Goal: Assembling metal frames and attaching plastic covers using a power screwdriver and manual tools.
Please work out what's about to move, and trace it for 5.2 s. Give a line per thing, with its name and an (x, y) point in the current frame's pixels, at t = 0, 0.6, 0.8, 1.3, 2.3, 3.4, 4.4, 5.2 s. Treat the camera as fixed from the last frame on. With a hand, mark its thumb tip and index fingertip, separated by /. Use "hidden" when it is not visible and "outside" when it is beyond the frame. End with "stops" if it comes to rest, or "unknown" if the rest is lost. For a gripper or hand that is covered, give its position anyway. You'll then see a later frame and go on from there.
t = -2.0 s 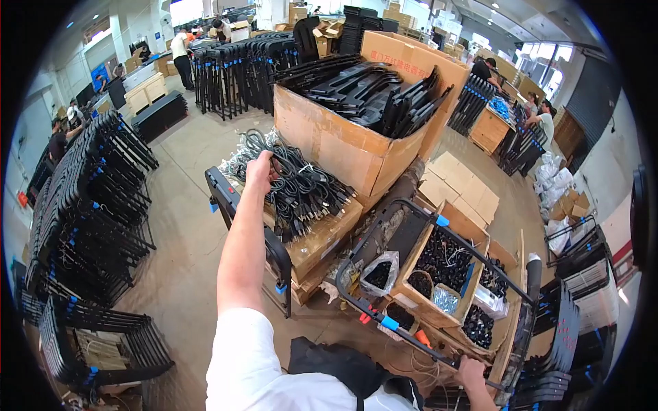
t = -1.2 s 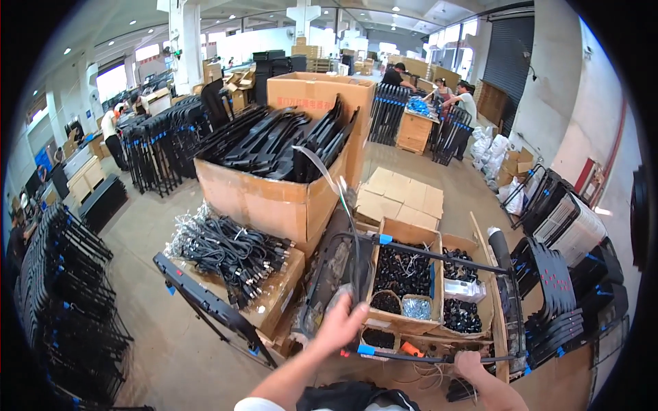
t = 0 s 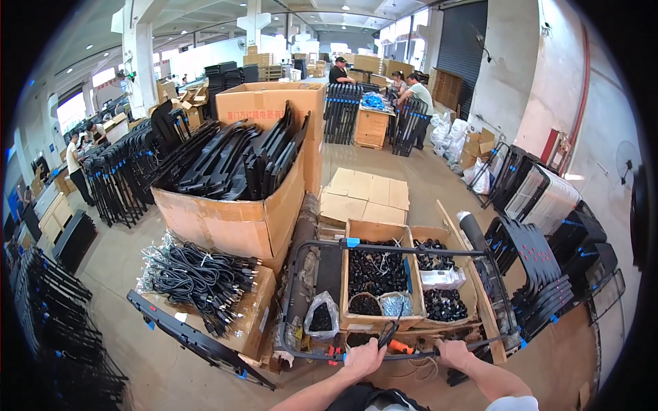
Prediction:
black power cord: (387, 335) (385, 330) (381, 334) (377, 340) (411, 348) (353, 393) (323, 387) (320, 389)
black metal tube frame with blue tape: (409, 356) (395, 359) stops
left hand: (386, 348)/(373, 348) (387, 343)/(384, 349) (383, 347)/(380, 356) (377, 355)/(373, 366) (351, 334)/(350, 316) (334, 375)/(342, 379) (309, 364)/(315, 367) (309, 365)/(313, 368)
right hand: (441, 353)/(444, 347) (415, 309)/(405, 319) (394, 293)/(385, 296) (406, 284)/(400, 285) (419, 335)/(413, 349) (364, 395)/(362, 403) (337, 393)/(338, 401) (332, 396)/(331, 405)

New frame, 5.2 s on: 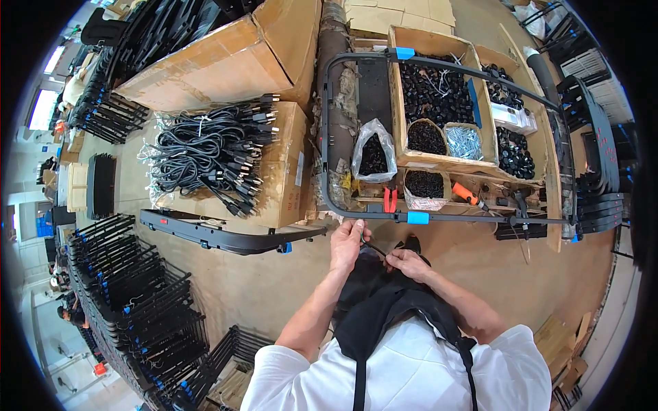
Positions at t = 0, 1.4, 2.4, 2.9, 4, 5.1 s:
black power cord: (374, 250) (356, 237) (364, 214) (348, 194) (354, 190) (362, 190)
small black cord clip: hidden hidden hidden hidden (371, 152) (381, 162)
left hand: (361, 221)/(365, 225) (369, 267)/(367, 259) (356, 246)/(361, 242) (356, 225)/(360, 225) (358, 222)/(361, 224) (365, 216)/(368, 220)
right hand: (387, 256)/(386, 266) (363, 245)/(358, 250) (387, 149)/(382, 158) (340, 178)/(349, 186) (375, 157)/(377, 158) (381, 166)/(382, 162)

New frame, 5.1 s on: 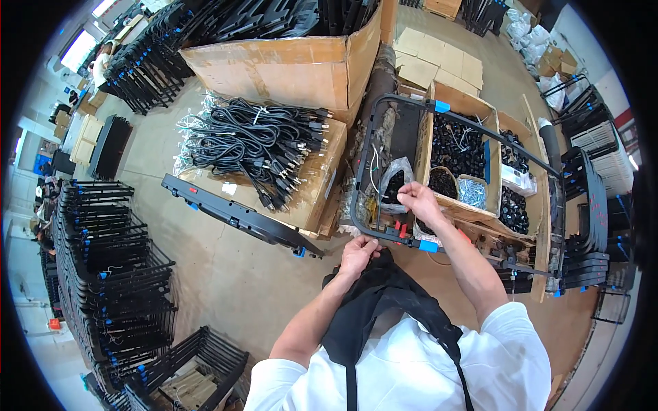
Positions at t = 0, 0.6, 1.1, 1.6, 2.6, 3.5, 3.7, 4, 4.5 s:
black power cord: (377, 216) (374, 226) (374, 228) (372, 248) (367, 245) (375, 244) (372, 245) (365, 247) (369, 250)
small black cord clip: (400, 194) (384, 248) (375, 244) (367, 244) (366, 245) (369, 251) (367, 255) (362, 252) (370, 249)
red-handled pliers: (401, 228) (401, 228) (401, 228) (401, 228) (401, 228) (401, 228) (397, 226) (394, 238) (387, 271)
left hand: (375, 240)/(377, 244) (374, 241)/(373, 244) (373, 239)/(374, 245) (368, 249)/(369, 244) (368, 248)/(369, 253) (368, 254)/(370, 256) (367, 256)/(370, 257) (362, 252)/(366, 254) (370, 249)/(375, 251)
right hand: (399, 198)/(400, 195) (386, 246)/(383, 246) (377, 246)/(370, 242) (373, 248)/(362, 240) (374, 249)/(370, 244) (391, 257)/(403, 248) (392, 231)/(403, 229) (388, 242)/(388, 246) (383, 285)/(392, 265)

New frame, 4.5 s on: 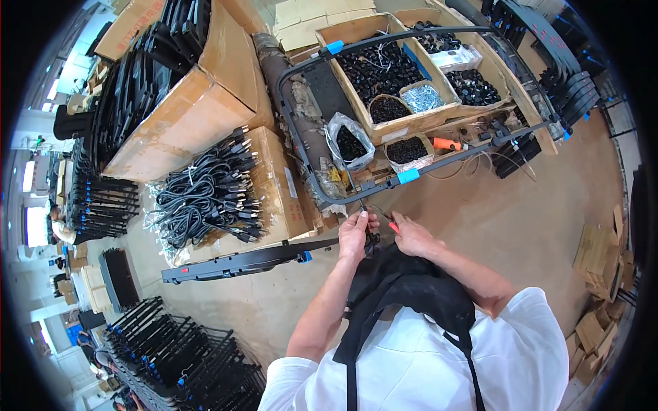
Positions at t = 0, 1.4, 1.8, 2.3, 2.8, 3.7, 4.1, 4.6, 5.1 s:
black power cord: (365, 214) (354, 199) (355, 195) (357, 205) (356, 210) (358, 210) (352, 217) (358, 218) (373, 194)
red-handled pliers: (391, 223) (373, 230) (372, 227) (366, 229) (375, 218) (378, 178) stops
left hand: (364, 212)/(371, 211) (357, 176)/(348, 178) (356, 170)/(348, 175) (353, 167)/(347, 176) (354, 169)/(348, 177) (353, 171)/(346, 182) (352, 172)/(345, 184) (357, 175)/(351, 184) (262, 124)/(257, 121)
right hand: (399, 236)/(396, 213) (381, 245)/(371, 212) (375, 236)/(372, 210) (371, 242)/(373, 208) (385, 237)/(383, 212) (381, 200)/(380, 202) (353, 227)/(356, 230) (358, 211)/(363, 220) (391, 190)/(389, 194)

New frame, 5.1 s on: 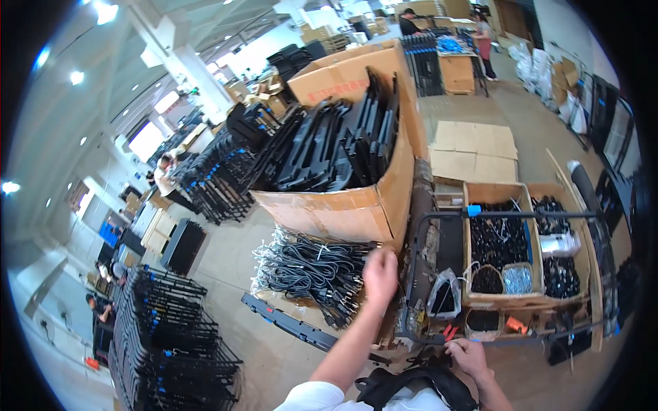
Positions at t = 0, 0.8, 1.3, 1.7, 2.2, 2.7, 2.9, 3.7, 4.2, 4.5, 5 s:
black metal tube frame with blue tape: (509, 339) (519, 335) (528, 337) (529, 336) (528, 338) (520, 340) stops
black vented plastic cover: hidden hidden hidden (271, 148) (331, 128) (340, 122) (341, 121) (305, 117) (439, 281) (426, 277) (426, 278)
stack of black plastic covers: (276, 152) (269, 149) (274, 146) (273, 146) (302, 146) (323, 141) stops
left hand: (391, 255)/(388, 249) (282, 159)/(263, 167) (253, 182)/(253, 158) (262, 171)/(263, 147) (321, 170)/(332, 148) (347, 159)/(331, 133) (347, 151)/(337, 147) (271, 195)/(285, 184) (382, 339)/(387, 333) (386, 342)/(391, 337) (409, 333)/(412, 328)
right hand: (451, 348)/(448, 350) (481, 328)/(481, 327) (490, 328)/(493, 327) (499, 325)/(499, 327) (498, 324)/(498, 325) (489, 325)/(490, 326) (486, 327)/(486, 329) (488, 260)/(484, 251) (449, 279)/(443, 279) (431, 275)/(434, 272) (457, 278)/(458, 275)

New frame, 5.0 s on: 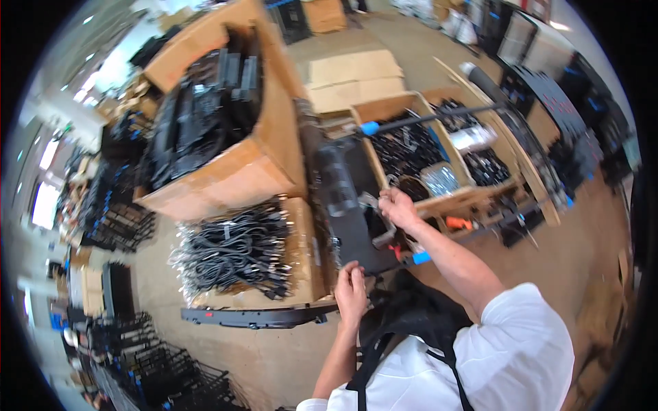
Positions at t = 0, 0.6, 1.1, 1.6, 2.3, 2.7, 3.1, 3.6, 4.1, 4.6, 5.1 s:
black vented plastic cover: (347, 211) (340, 195) stops
handful of small black screws: hidden hidden (414, 240) (412, 242) (416, 242) (416, 238) (410, 233) (403, 229) (407, 237) (389, 247) (365, 236)
orange power screwdriver: (460, 223) (460, 223) (460, 223) (460, 223) (474, 223) (489, 252) (519, 250) (510, 213) (475, 203) (431, 219) (358, 194)
left hand: (356, 270)/(357, 264) (411, 233)/(414, 233) (408, 252)/(414, 242) (415, 240)/(413, 240) (419, 236)/(421, 238) (419, 230)/(421, 235) (417, 226)/(417, 229) (408, 212)/(413, 216) (394, 223)/(405, 227) (375, 236)/(382, 234) (351, 223)/(359, 218)
right hand: (380, 199)/(380, 196) (470, 265)/(465, 267) (469, 255)/(465, 259) (445, 233)/(440, 235) (466, 224)/(463, 223) (475, 251)/(474, 247) (501, 254)/(508, 244) (490, 216)/(491, 201) (457, 223)/(451, 199) (423, 236)/(413, 214) (361, 207)/(352, 185)

